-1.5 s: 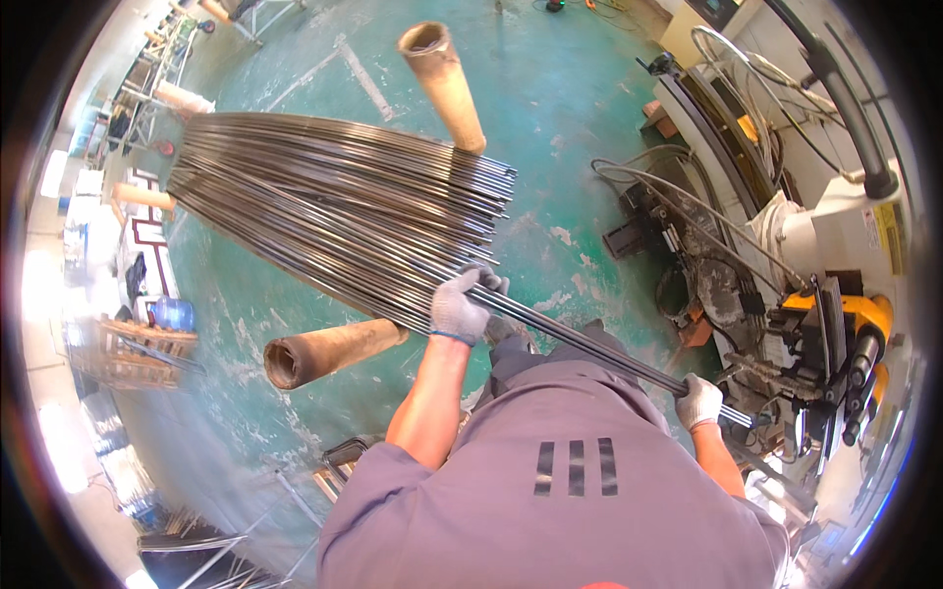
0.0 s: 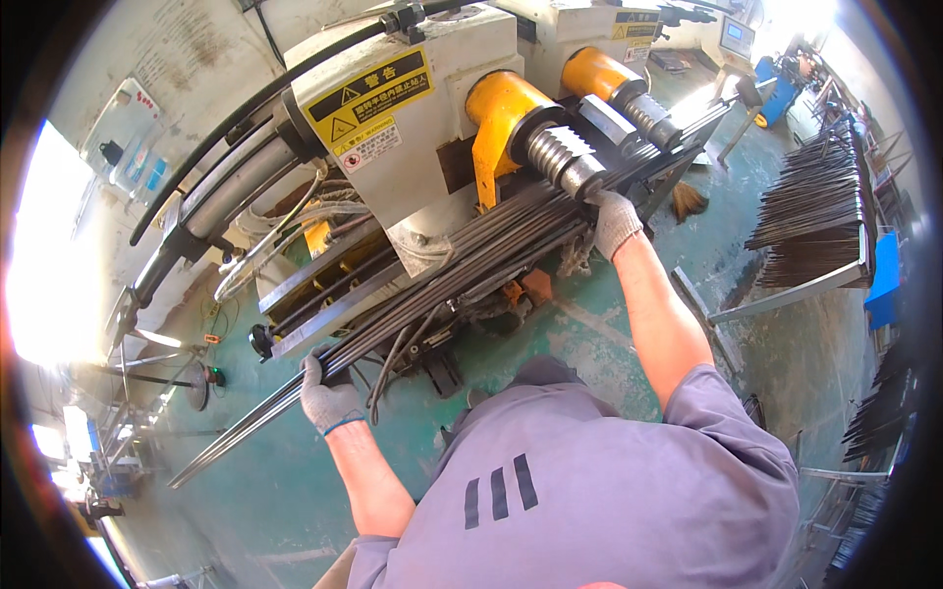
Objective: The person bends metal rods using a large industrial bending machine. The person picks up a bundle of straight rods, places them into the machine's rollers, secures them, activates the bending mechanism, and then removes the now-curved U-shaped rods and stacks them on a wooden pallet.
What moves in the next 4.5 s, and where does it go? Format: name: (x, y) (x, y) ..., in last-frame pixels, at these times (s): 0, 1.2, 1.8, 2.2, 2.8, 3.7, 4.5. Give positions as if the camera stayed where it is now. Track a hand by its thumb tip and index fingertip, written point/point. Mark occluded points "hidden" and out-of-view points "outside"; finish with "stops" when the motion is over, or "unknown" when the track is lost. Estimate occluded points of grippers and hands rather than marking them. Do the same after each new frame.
bundle of metal rods: (553, 211) (581, 201) (553, 217) (548, 194) (531, 201) (529, 207) (553, 195)
left hand: (307, 357)/(311, 354) (328, 316)/(337, 303) (391, 282)/(396, 272) (254, 395)/(262, 376) (218, 417)/(226, 408) (213, 420)/(220, 404) (208, 429)/(219, 413)
right hand: (583, 189)/(582, 188) (590, 193)/(584, 208) (588, 245)/(583, 252) (618, 308)/(618, 320) (611, 355)/(612, 366) (596, 355)/(598, 362) (573, 355)/(577, 359)

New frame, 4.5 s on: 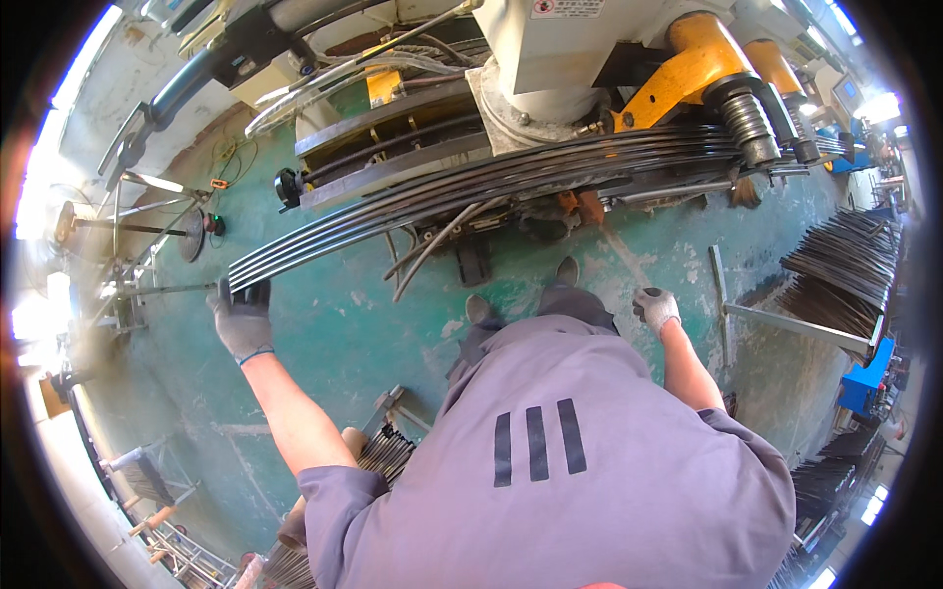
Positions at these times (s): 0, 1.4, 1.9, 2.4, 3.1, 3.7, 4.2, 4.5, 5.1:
bundle of metal rods: (715, 146) (676, 130) (694, 123) (665, 123) (641, 126) (641, 127) (638, 124) (643, 127) (651, 139)
left hand: (213, 295)/(229, 274) (493, 231)/(497, 222) (488, 186)/(513, 162) (569, 4)/(542, 2) unknown
right hand: (638, 291)/(637, 296) (689, 288)/(685, 292) (742, 191)/(739, 183) (765, 157)/(755, 146) (758, 121)/(758, 114) (756, 117)/(754, 110) (754, 116)/(753, 109) (757, 119)/(757, 110) (740, 126)/(736, 115)

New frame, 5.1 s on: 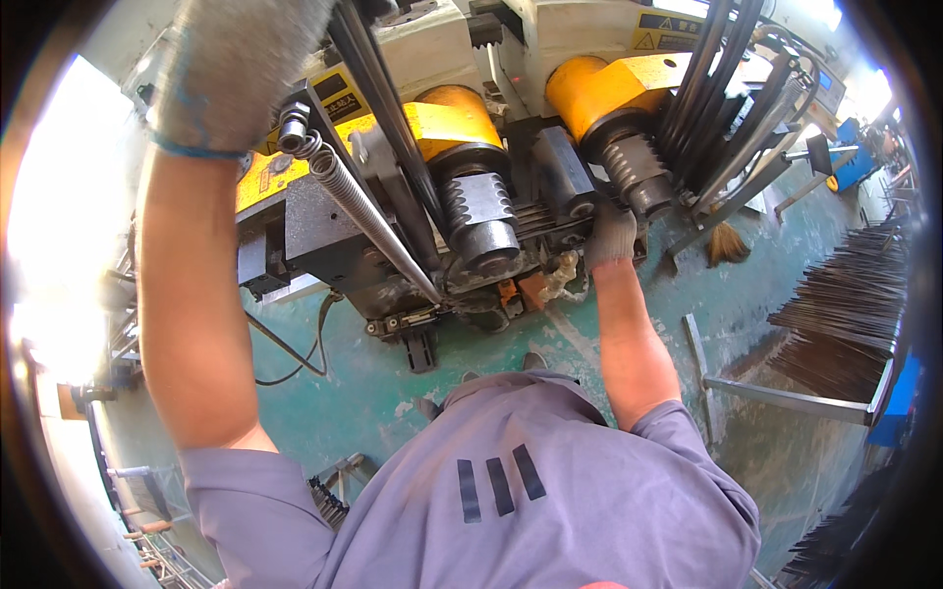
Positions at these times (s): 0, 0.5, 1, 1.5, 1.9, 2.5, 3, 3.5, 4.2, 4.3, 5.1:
bundle of metal rods: (536, 224) (530, 226) (527, 227) (539, 232) (558, 273) (437, 586) outside outside (548, 566) (546, 567) outside
left hand: outside outside outside outside (194, 168)/(185, 193) outside outside (603, 583)/(603, 588) (597, 559)/(596, 562) (591, 558)/(589, 560) (522, 562)/(519, 562)
right hand: (582, 192)/(581, 178) (583, 201)/(581, 187) (580, 203)/(573, 192) (582, 200)/(578, 186) (612, 234)/(619, 216) (414, 397)/(415, 377) (470, 543)/(468, 538) (537, 541)/(533, 536) (544, 529)/(543, 522) (548, 529)/(546, 520) (338, 522)/(324, 505)

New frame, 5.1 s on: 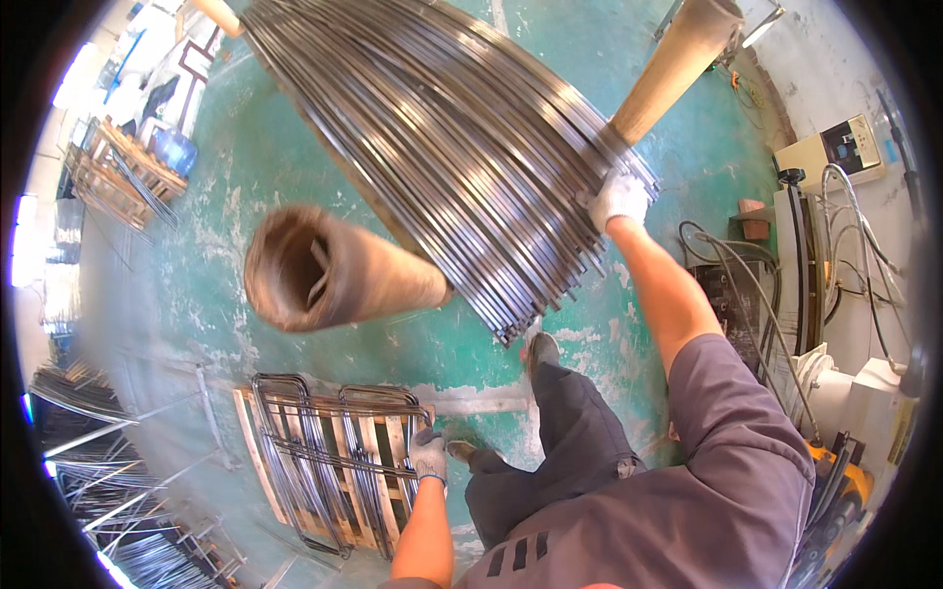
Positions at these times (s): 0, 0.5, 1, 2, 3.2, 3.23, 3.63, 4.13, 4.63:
bundle of metal rods: hidden (489, 93) (480, 96) (727, 467) (809, 521) (808, 521) (800, 524) (798, 526) (801, 532)
left hand: (441, 440)/(433, 429) (528, 390)/(517, 370) (538, 276)/(546, 280) (805, 411)/(807, 398) (867, 347)/(863, 358) (865, 354)/(862, 364) (860, 373)/(857, 379) (863, 321)/(862, 328) (864, 356)/(862, 366)
right hand: (584, 195)/(615, 183) (591, 213)/(606, 209) (618, 336)/(635, 338) (682, 585)/(687, 582) (802, 525)/(798, 522) (801, 523)/(797, 520) (793, 519)/(791, 513) (798, 514)/(797, 508) (789, 537)/(785, 524)

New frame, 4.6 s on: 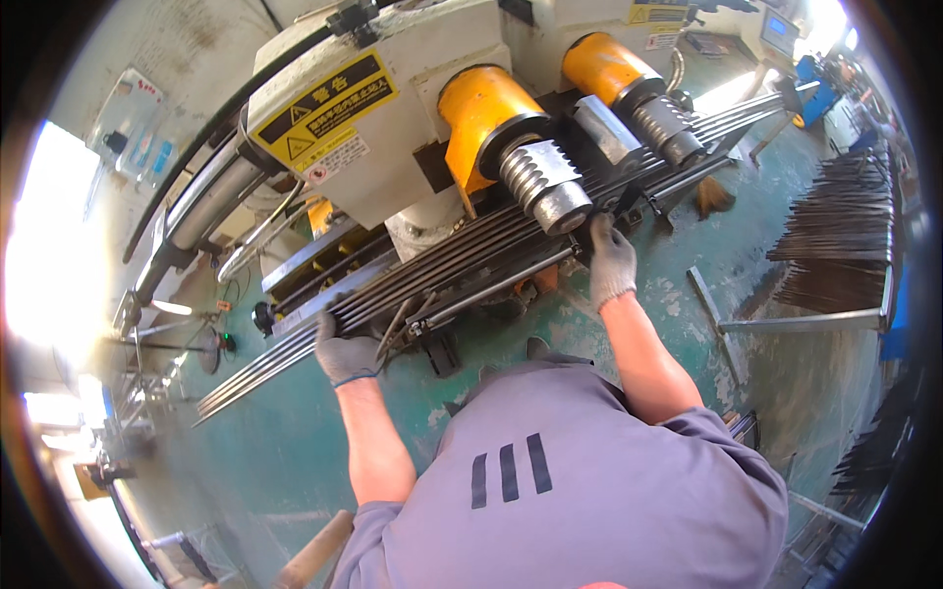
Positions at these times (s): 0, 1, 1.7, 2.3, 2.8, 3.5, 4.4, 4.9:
bundle of metal rods: (589, 196) (541, 214) (329, 318) (351, 314) (374, 299) (586, 190) (586, 190) (593, 179)
left hand: (324, 311)/(336, 295) (345, 304)/(352, 290) (208, 418)/(216, 402) (214, 407)/(218, 391) (218, 405)/(222, 391) (352, 376)/(364, 362) (417, 351)/(421, 343) (305, 322)/(326, 296)
right hand: (602, 215)/(586, 225) (598, 266)/(594, 279) (622, 367)/(623, 376) (590, 352)/(591, 359) (598, 365)/(599, 372) (606, 328)/(611, 330) (630, 368)/(633, 380) (625, 217)/(622, 207)

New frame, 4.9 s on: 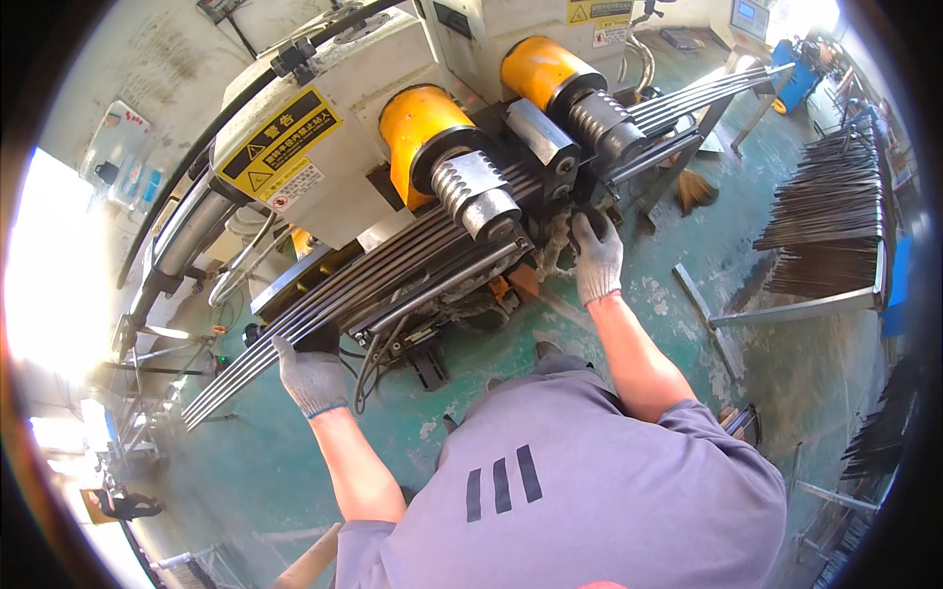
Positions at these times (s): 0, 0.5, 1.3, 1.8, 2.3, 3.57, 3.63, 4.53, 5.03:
bundle of metal rods: (525, 183) (519, 183) (501, 194) (513, 190) (508, 191) (513, 202) (512, 201) (526, 202) (579, 210)
left hand: (277, 334)/(297, 310) (199, 285)/(203, 273) outside outside outside (338, 16)/(323, 21) (335, 17)/(320, 23) (323, 27)/(320, 36) (250, 386)/(263, 390)
right hand: (582, 219)/(580, 210) (592, 158)/(578, 156) (569, 137)/(573, 128) (564, 136)/(567, 127) (566, 139)/(570, 124) (558, 174)/(547, 164) (558, 179)/(546, 169) (556, 182)/(554, 166) (616, 190)/(609, 166)

